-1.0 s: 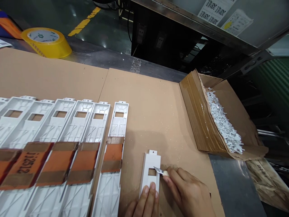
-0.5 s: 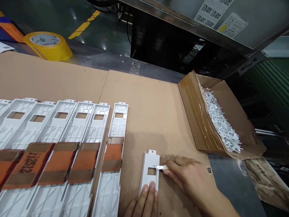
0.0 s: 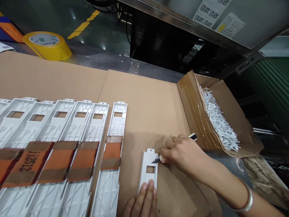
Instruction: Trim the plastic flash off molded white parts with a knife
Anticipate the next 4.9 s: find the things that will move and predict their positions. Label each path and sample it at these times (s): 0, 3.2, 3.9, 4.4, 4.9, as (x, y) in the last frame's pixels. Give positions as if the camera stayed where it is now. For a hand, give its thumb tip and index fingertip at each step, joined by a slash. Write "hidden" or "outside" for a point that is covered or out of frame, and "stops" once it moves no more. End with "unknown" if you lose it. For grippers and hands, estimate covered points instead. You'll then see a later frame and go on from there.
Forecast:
craft knife with cream handle: (174, 149) hidden (180, 151) (180, 151) (180, 156)
white slotted plastic part: hidden hidden outside (154, 197) (154, 197)

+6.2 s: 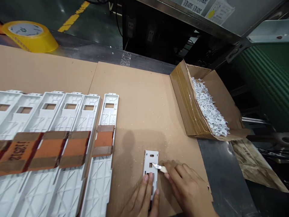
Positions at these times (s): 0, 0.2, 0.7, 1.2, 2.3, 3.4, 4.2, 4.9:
craft knife with cream handle: (165, 170) (164, 169) (164, 169) (169, 161) (171, 138) (166, 170) (164, 169) (165, 168)
right hand: (169, 172)/(164, 164) (169, 172)/(164, 164) (169, 170)/(164, 163) (166, 157)/(165, 157) (160, 148)/(164, 149) (168, 173)/(166, 172) (165, 172)/(167, 174) (166, 169)/(167, 170)

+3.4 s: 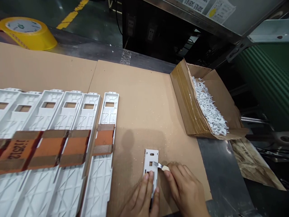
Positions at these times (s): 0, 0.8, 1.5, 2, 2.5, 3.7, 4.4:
craft knife with cream handle: (166, 169) (164, 168) (165, 166) (172, 158) (177, 151) outside (168, 177)
white slotted plastic part: (150, 178) (150, 178) (150, 178) (150, 178) (150, 179) (166, 187) (146, 180)
left hand: (155, 199)/(158, 187) (153, 199)/(157, 188) (155, 202)/(158, 188) (155, 203)/(158, 188) (157, 209)/(158, 188) outside/(160, 193) (150, 206)/(153, 183)
right hand: (168, 171)/(167, 171) (166, 171)/(167, 173) (166, 168)/(167, 169) (166, 160)/(172, 160) (164, 153)/(171, 155) outside/(240, 203) (171, 184)/(167, 175)

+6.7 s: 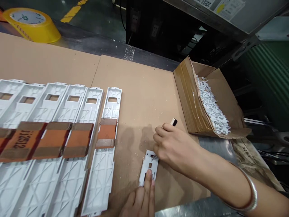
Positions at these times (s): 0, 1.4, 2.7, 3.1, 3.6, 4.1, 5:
craft knife with cream handle: (164, 139) (165, 169) (162, 136) (178, 150) (160, 180) (167, 178) (163, 175)
left hand: (147, 193)/(153, 181) (147, 196)/(153, 180) (147, 192)/(152, 181) (148, 194)/(153, 181) (147, 199)/(152, 182) stops
right hand: (159, 147)/(165, 152) (170, 172)/(165, 166) (159, 144)/(165, 149) (171, 151)/(173, 150) (161, 177)/(152, 161) (162, 178)/(161, 164) (165, 181)/(163, 174)

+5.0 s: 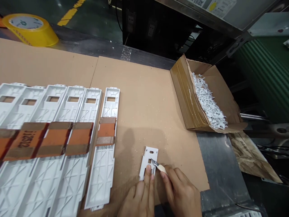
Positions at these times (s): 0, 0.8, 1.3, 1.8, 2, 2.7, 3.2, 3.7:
craft knife with cream handle: (162, 169) (164, 166) (169, 165) (159, 157) (161, 155) (166, 158) (163, 165) (164, 166)
right hand: (164, 175)/(163, 169) (167, 170)/(167, 165) (174, 168)/(170, 164) (157, 158)/(156, 151) (160, 156)/(155, 151) (167, 160)/(163, 155) (167, 167)/(166, 169) (166, 168)/(167, 169)

